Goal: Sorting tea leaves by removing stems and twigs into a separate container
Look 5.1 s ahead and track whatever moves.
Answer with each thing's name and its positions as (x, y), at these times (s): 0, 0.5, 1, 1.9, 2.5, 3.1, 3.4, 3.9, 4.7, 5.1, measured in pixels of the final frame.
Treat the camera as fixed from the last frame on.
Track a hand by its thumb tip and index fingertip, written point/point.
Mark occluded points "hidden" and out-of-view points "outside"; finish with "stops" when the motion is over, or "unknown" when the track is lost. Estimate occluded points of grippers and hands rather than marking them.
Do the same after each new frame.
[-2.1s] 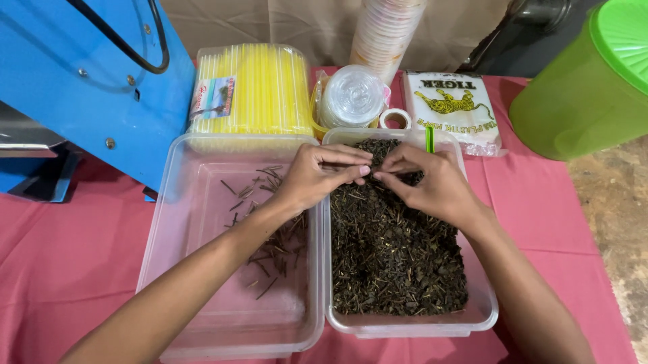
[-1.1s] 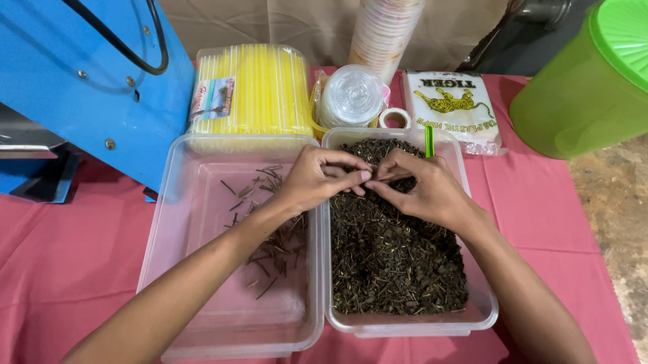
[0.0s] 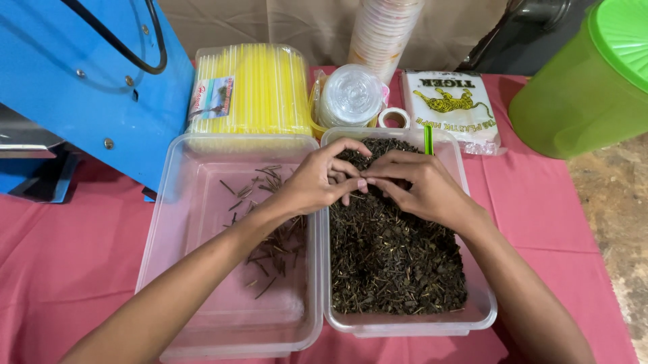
small green plastic scoop: (428, 141) (428, 141) (428, 141) (443, 147) (416, 143) (412, 143) (386, 169) (405, 161) (427, 199) (414, 186)
left hand: (363, 187)/(371, 157) (363, 177)/(367, 168) (358, 173)/(365, 168) (360, 169)/(365, 165) (366, 174)/(372, 171) (362, 171)/(367, 168) (364, 172)/(365, 168) (357, 163)/(361, 159) (368, 189)/(377, 183) (368, 190)/(375, 182)
right hand: (371, 181)/(359, 176) (373, 172)/(368, 166) (387, 157)/(381, 154) (441, 138)/(453, 138) (410, 147)/(404, 147) (405, 153)/(400, 148) (378, 176)/(372, 170) (406, 165)/(403, 160) (414, 175)/(413, 176) (402, 170)/(393, 172)

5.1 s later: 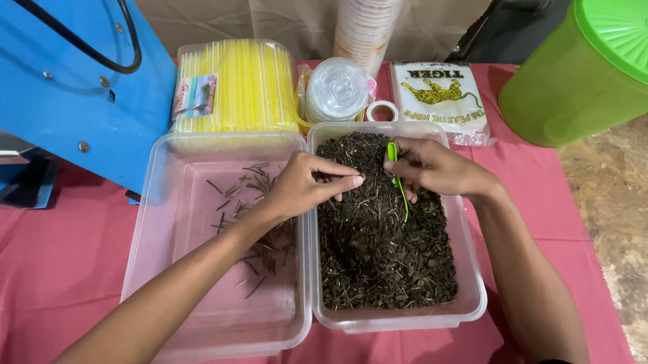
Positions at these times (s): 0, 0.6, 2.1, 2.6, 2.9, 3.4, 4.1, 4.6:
small green plastic scoop: (398, 180) (386, 143) (336, 240) (354, 198) (402, 166) (435, 155) (338, 210) (380, 152)
left hand: (354, 185)/(361, 177) (343, 155)/(344, 145) (338, 148)/(342, 149) (334, 145)/(339, 151) (336, 151)/(343, 153) (346, 160)/(349, 158) (338, 154)/(341, 152) (340, 157)/(344, 156)
right hand: (388, 163)/(380, 166) (405, 143)/(398, 136) (350, 254)/(346, 241) (369, 208)/(362, 197) (415, 175)/(406, 156) (440, 161)/(435, 148) (360, 220)/(337, 216) (400, 155)/(386, 146)

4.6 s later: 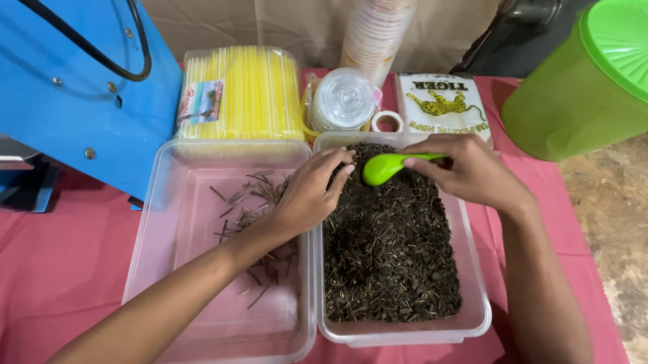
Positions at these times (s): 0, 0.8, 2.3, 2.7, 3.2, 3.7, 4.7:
small green plastic scoop: (393, 165) (427, 174) (408, 177) stops
left hand: (348, 167)/(352, 166) (363, 190)/(368, 185) (355, 182)/(353, 181) (356, 181)/(357, 179) (345, 181)/(354, 175) (300, 186)/(302, 172) (344, 212)/(345, 187)
right hand: (410, 167)/(395, 157) (434, 176)/(429, 172) (396, 152)/(396, 149) (389, 166)/(379, 163) (360, 186)/(354, 172) (305, 203)/(303, 190) (377, 224)/(379, 183)

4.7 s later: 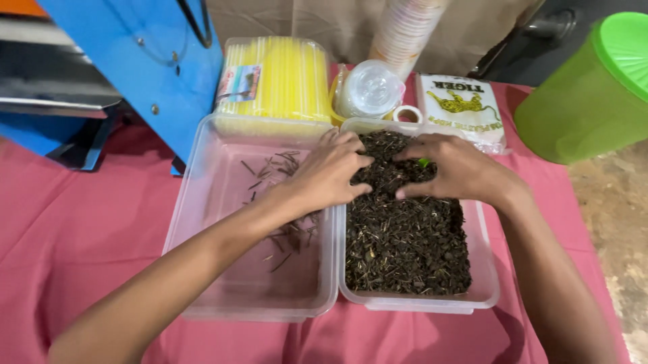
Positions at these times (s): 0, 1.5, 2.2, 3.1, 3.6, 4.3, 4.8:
small green plastic scoop: (424, 162) (443, 141) (438, 164) (438, 133) (422, 125) stops
left hand: (364, 190)/(365, 169) (392, 159)/(402, 156) (399, 181)/(406, 183) (399, 174)/(403, 175) (380, 147)/(386, 141) (381, 155)/(389, 147) (382, 154)/(390, 143)
right hand: (396, 197)/(399, 163) (436, 138)/(435, 140) (425, 146)/(426, 154) (437, 126)/(440, 126) (423, 138)/(422, 124) (415, 166)/(406, 158) (433, 174)/(430, 169)

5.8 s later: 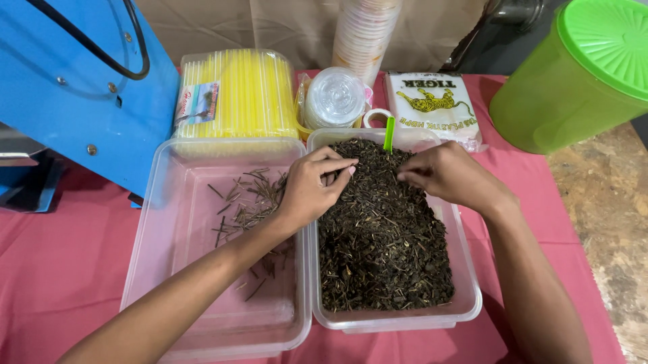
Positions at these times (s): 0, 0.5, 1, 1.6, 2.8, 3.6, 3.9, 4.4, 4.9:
left hand: (350, 171)/(355, 163) (349, 170)/(356, 162) (349, 170)/(355, 161) (351, 176)/(358, 167) (359, 177)/(363, 166) (357, 172)/(364, 164) (363, 177)/(364, 162) (353, 164)/(353, 157) (351, 162)/(353, 154)
right hand: (403, 179)/(397, 180) (400, 166)/(389, 159) (388, 176)/(376, 168) (374, 182)/(368, 171) (367, 183)/(362, 175) (363, 182)/(357, 180) (364, 181)/(358, 179) (378, 174)/(375, 159) (381, 190)/(369, 184)

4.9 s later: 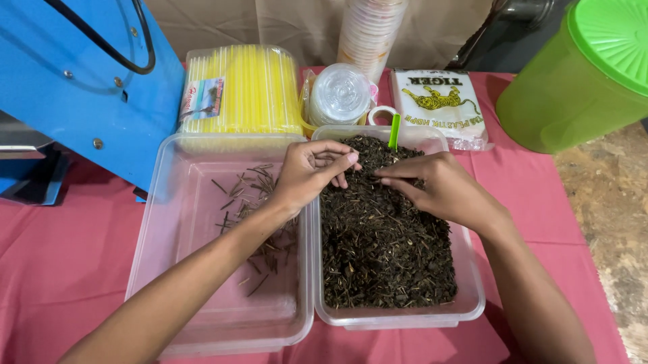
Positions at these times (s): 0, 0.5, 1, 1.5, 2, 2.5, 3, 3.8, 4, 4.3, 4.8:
left hand: (355, 159)/(357, 152) (357, 165)/(359, 157) (352, 161)/(354, 152) (347, 154)/(347, 149) (345, 155)/(348, 148) (344, 156)/(347, 149) (343, 156)/(346, 149) (341, 152)/(340, 144) (342, 150)/(342, 142) (347, 158)/(350, 148) (346, 155)/(349, 145)
right hand: (384, 188)/(373, 181) (377, 208)/(368, 200) (381, 175)/(376, 158) (379, 189)/(375, 184) (396, 182)/(394, 180) (393, 185)/(388, 180) (387, 185)/(383, 178) (350, 174)/(343, 165) (361, 157)/(352, 148) (360, 161)/(354, 151) (375, 143)/(373, 137)

